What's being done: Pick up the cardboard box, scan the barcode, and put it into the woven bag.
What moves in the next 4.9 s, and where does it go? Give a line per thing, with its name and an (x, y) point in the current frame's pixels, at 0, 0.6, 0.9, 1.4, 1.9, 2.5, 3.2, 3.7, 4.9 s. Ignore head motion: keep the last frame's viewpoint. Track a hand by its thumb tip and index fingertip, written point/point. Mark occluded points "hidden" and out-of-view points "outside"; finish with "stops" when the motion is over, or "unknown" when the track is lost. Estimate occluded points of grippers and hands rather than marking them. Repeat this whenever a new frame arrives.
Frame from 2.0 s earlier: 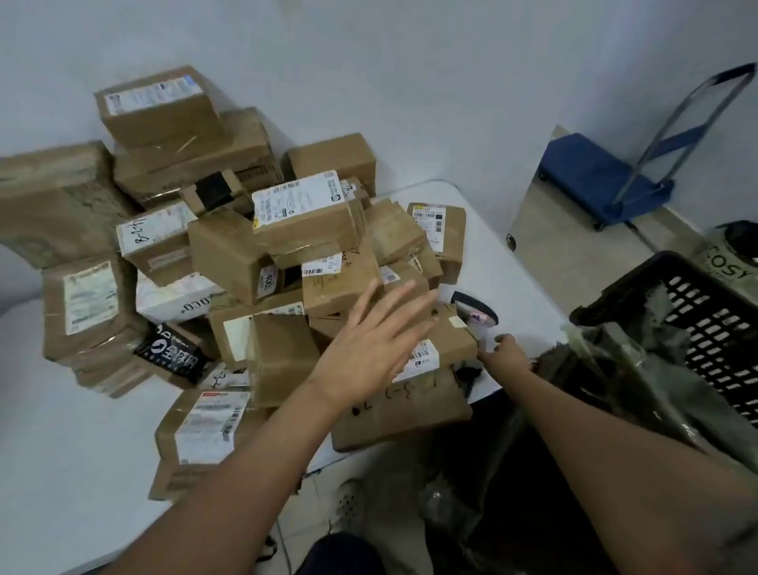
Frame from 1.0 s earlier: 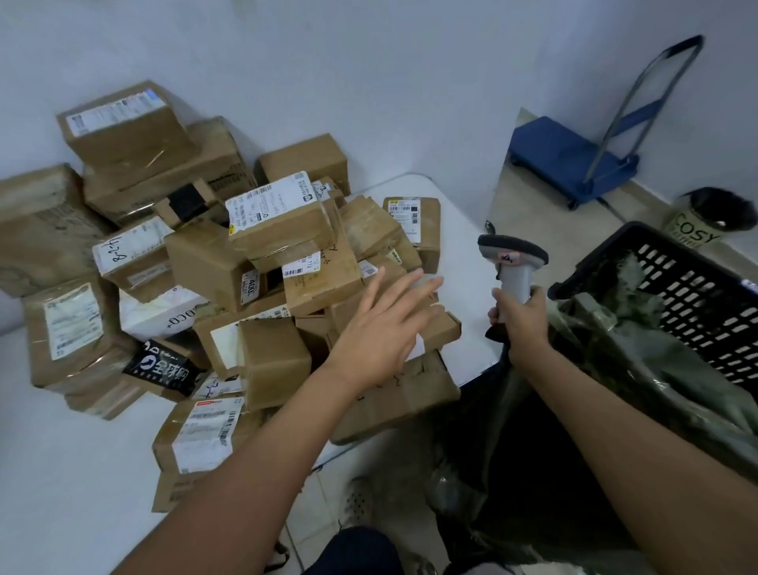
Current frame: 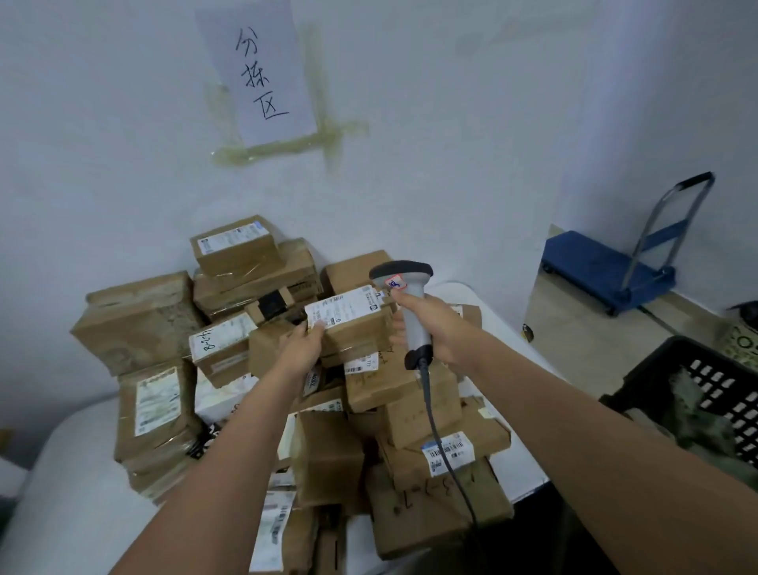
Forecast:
handheld barcode scanner: (410, 302) (444, 303) (491, 309) (505, 313) (492, 312) (493, 308) (499, 303) (502, 302) outside
small cardboard box with large white and yellow label: (349, 322) (350, 304) (388, 309) (407, 317) (403, 314) (407, 313) (408, 311) (410, 311) outside
left hand: (319, 315)/(307, 322) (354, 323)/(303, 284) (398, 331)/(351, 304) (407, 340)/(372, 317) (402, 336)/(370, 313) (413, 334)/(373, 311) (413, 331)/(372, 309) (415, 330)/(375, 309) outside
right hand: (386, 291)/(389, 300) (422, 299)/(421, 305) (465, 306)/(469, 321) (478, 301)/(480, 324) (461, 304)/(465, 328) (462, 302)/(463, 324) (469, 296)/(471, 320) (474, 296)/(474, 319) outside

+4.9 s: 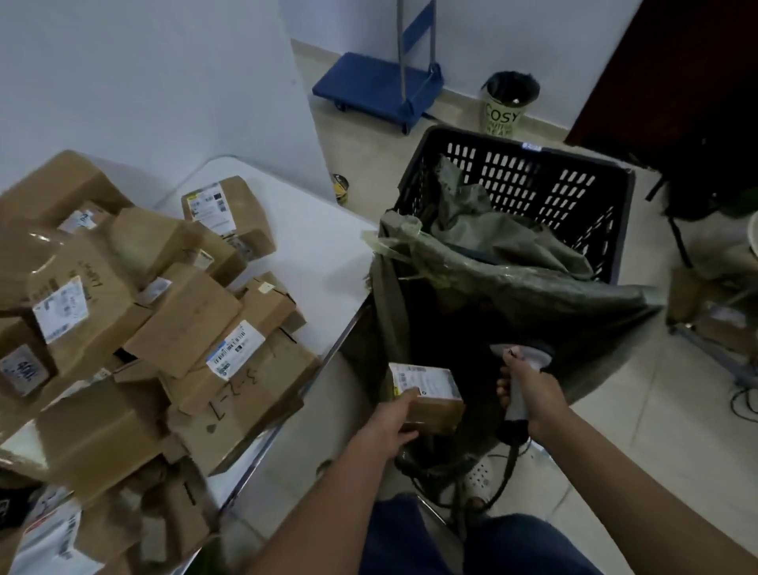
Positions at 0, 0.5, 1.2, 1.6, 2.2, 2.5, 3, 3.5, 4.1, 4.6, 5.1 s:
handheld barcode scanner: (521, 370) (523, 372) (493, 364) (426, 310) (265, 250) (208, 256) (201, 245) (183, 189) (188, 191) (180, 192) (190, 184)
small cardboard box with large white and yellow label: (424, 396) (437, 370) hidden hidden hidden hidden hidden hidden hidden hidden hidden
flat cardboard box with 'Happy' handwriting: (80, 302) (80, 302) (80, 302) (80, 302) (39, 300) (71, 306) (23, 274) (112, 255) (127, 241) (116, 241) (119, 232)
left hand: (420, 390)/(412, 398) (431, 361)/(403, 366) (418, 360)/(399, 355) (382, 324)/(378, 309) (85, 297)/(54, 271) (71, 325)/(18, 342) (25, 328)/(24, 314) (34, 247)/(27, 228) (61, 232)/(57, 213) (47, 230)/(46, 213) (53, 224)/(48, 206)
right hand: (505, 350)/(499, 371) (508, 349)/(501, 367) (478, 347)/(475, 364) (405, 302)/(405, 325) (231, 246)/(244, 266) (174, 253)/(191, 274) (164, 251)/(186, 272) (142, 198)/(169, 219) (147, 205)/(174, 225) (139, 206)/(168, 227) (149, 201)/(178, 221)

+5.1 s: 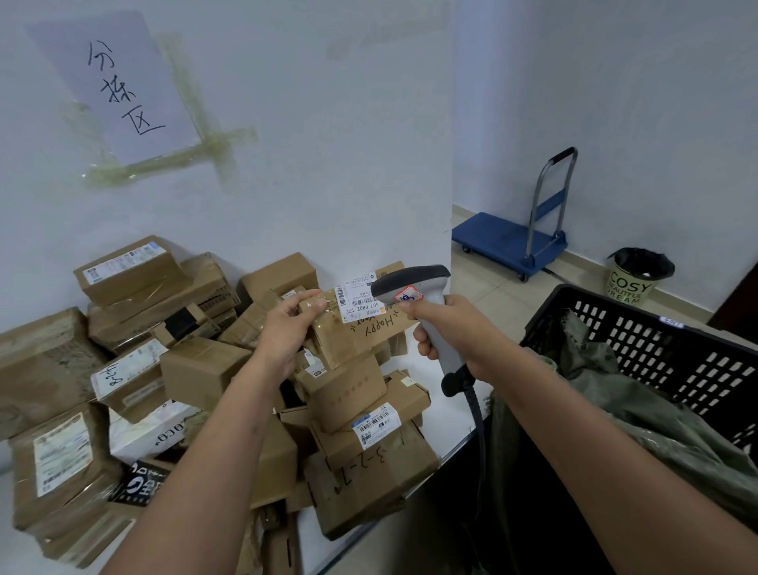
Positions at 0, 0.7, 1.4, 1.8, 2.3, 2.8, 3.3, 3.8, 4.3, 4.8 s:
handheld barcode scanner: (425, 299) (571, 393) (599, 517) (624, 550) (575, 513) (491, 403) (440, 373) (431, 366) (438, 351) (442, 359)
flat cardboard box with 'Happy' handwriting: (360, 315) (490, 407) (548, 539) hidden hidden hidden hidden hidden hidden hidden
small cardboard box with red print and two white labels: (346, 390) (346, 390) (346, 390) (346, 390) (346, 390) (346, 390) (345, 384) (336, 357) (371, 371) (368, 374)
left hand: (325, 302)/(325, 291) (481, 375)/(481, 355) (530, 514)/(525, 513) (545, 519)/(529, 510) (509, 508)/(506, 502) (450, 405)/(464, 401) (348, 382)/(306, 347) (336, 393)/(298, 344) (365, 410)/(345, 343) (362, 404)/(321, 339)
right hand: (402, 304)/(405, 318) (547, 378)/(547, 397) (582, 517)/(591, 525) (601, 540)/(607, 563) (551, 503)/(554, 525) (472, 399)/(475, 416) (423, 368)/(426, 383) (413, 363)/(416, 379) (417, 347)/(417, 350) (421, 353)/(421, 357)

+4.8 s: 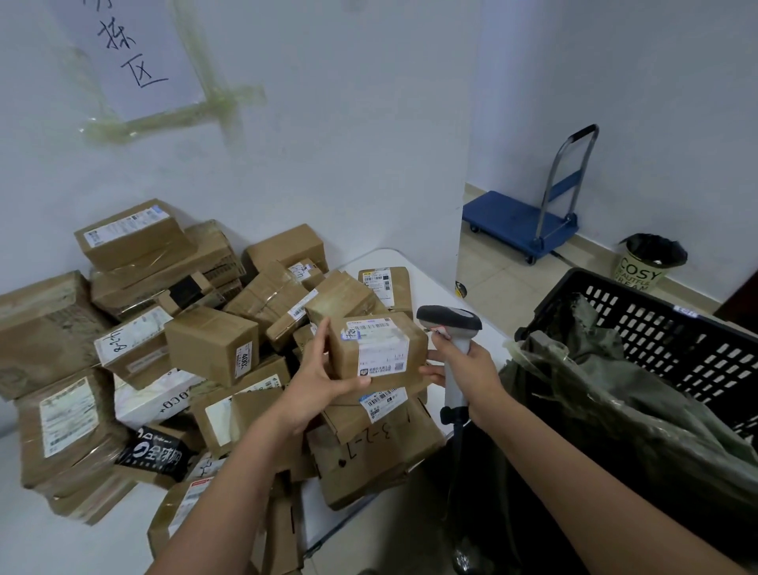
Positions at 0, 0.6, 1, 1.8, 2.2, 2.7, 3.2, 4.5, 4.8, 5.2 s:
handheld barcode scanner: (455, 339) (437, 323) (434, 317) (433, 318) (440, 321) (552, 392) (640, 539) (585, 482) (522, 402) (468, 369)
small cardboard box with red print and two white labels: (378, 351) (364, 340) (364, 342) (365, 340) (366, 339) (460, 348) (543, 508) hidden hidden hidden
flat cardboard box with blue and white label: (373, 407) (373, 407) (373, 407) (373, 407) (373, 407) (373, 407) (373, 407) (373, 407) (373, 407) (378, 384)
left hand: (372, 381)/(331, 314) (357, 376)/(327, 308) (356, 376)/(327, 310) (354, 375)/(327, 311) (356, 376)/(326, 311) (462, 380)/(427, 316) (545, 489)/(522, 491) (527, 471)/(525, 471) (458, 372)/(466, 369) (380, 417)/(357, 365)
right hand: (433, 332)/(433, 336) (412, 321)/(416, 337) (409, 318)/(414, 334) (406, 322)/(416, 338) (416, 322)/(419, 338) (525, 384)/(526, 402) (615, 509)/(610, 527) (568, 460)/(560, 480) (505, 388)/(501, 406) (451, 361)/(452, 375)

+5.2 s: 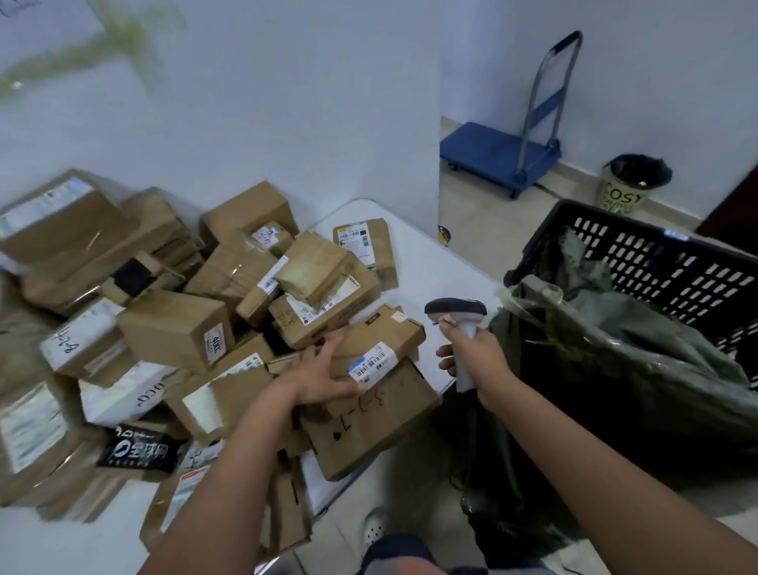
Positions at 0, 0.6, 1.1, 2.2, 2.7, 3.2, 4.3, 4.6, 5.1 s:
handheld barcode scanner: (459, 327) (462, 364) (440, 381) (461, 340) (437, 311) (440, 305) (547, 305) (610, 354) (636, 464)
flat cardboard box with blue and white label: (365, 351) (358, 347) (347, 354) (354, 358) (358, 344) (362, 336) (528, 362) (620, 421) (593, 453)
left hand: (371, 388)/(341, 333) (360, 386)/(339, 333) (352, 382)/(330, 333) (348, 378)/(333, 315) (361, 357)/(345, 297) (362, 352)/(344, 290) (448, 364)/(425, 319) (537, 412)/(510, 413) (565, 457)/(543, 472)
right hand: (441, 321)/(442, 335) (444, 352)/(446, 367) (420, 368)/(424, 377) (440, 337)/(444, 354) (412, 318)/(424, 336) (420, 316)/(431, 329) (521, 300)/(526, 322) (584, 348)/(588, 364) (614, 455)/(612, 472)

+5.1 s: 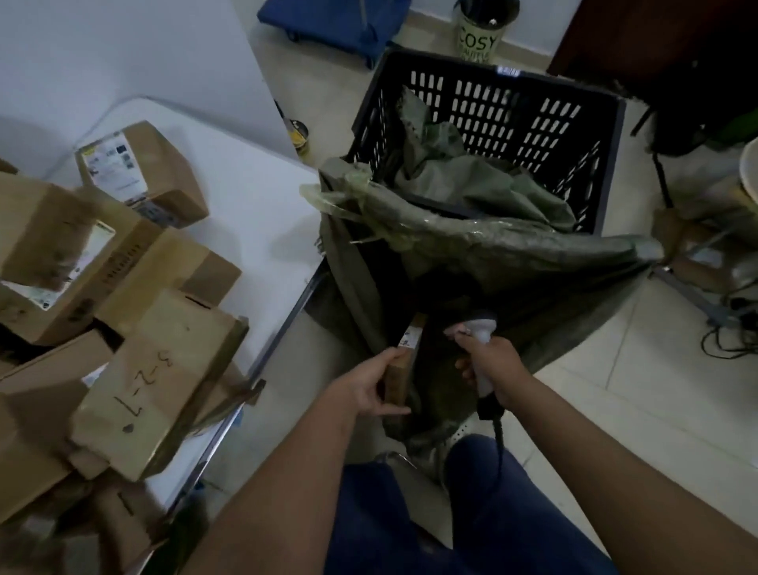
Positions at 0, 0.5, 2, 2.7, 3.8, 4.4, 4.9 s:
handheld barcode scanner: (477, 337) (484, 337) (259, 308) (252, 270) (154, 245) (176, 266) (181, 259)
cardboard box marked 3-2-7: (160, 382) (160, 382) (162, 369) (65, 322) (106, 283) (139, 266) (144, 262)
left hand: (415, 352)/(405, 369) (431, 319)/(426, 331) (202, 431)/(151, 367) outside (69, 362)/(95, 342) (143, 340)/(136, 319) (150, 333)/(147, 312)
right hand: (458, 335)/(459, 350) (466, 331)/(470, 348) (230, 317)/(251, 326) (217, 274)/(238, 288) (106, 256)/(141, 272) (138, 282)/(172, 299) (145, 273)/(178, 290)

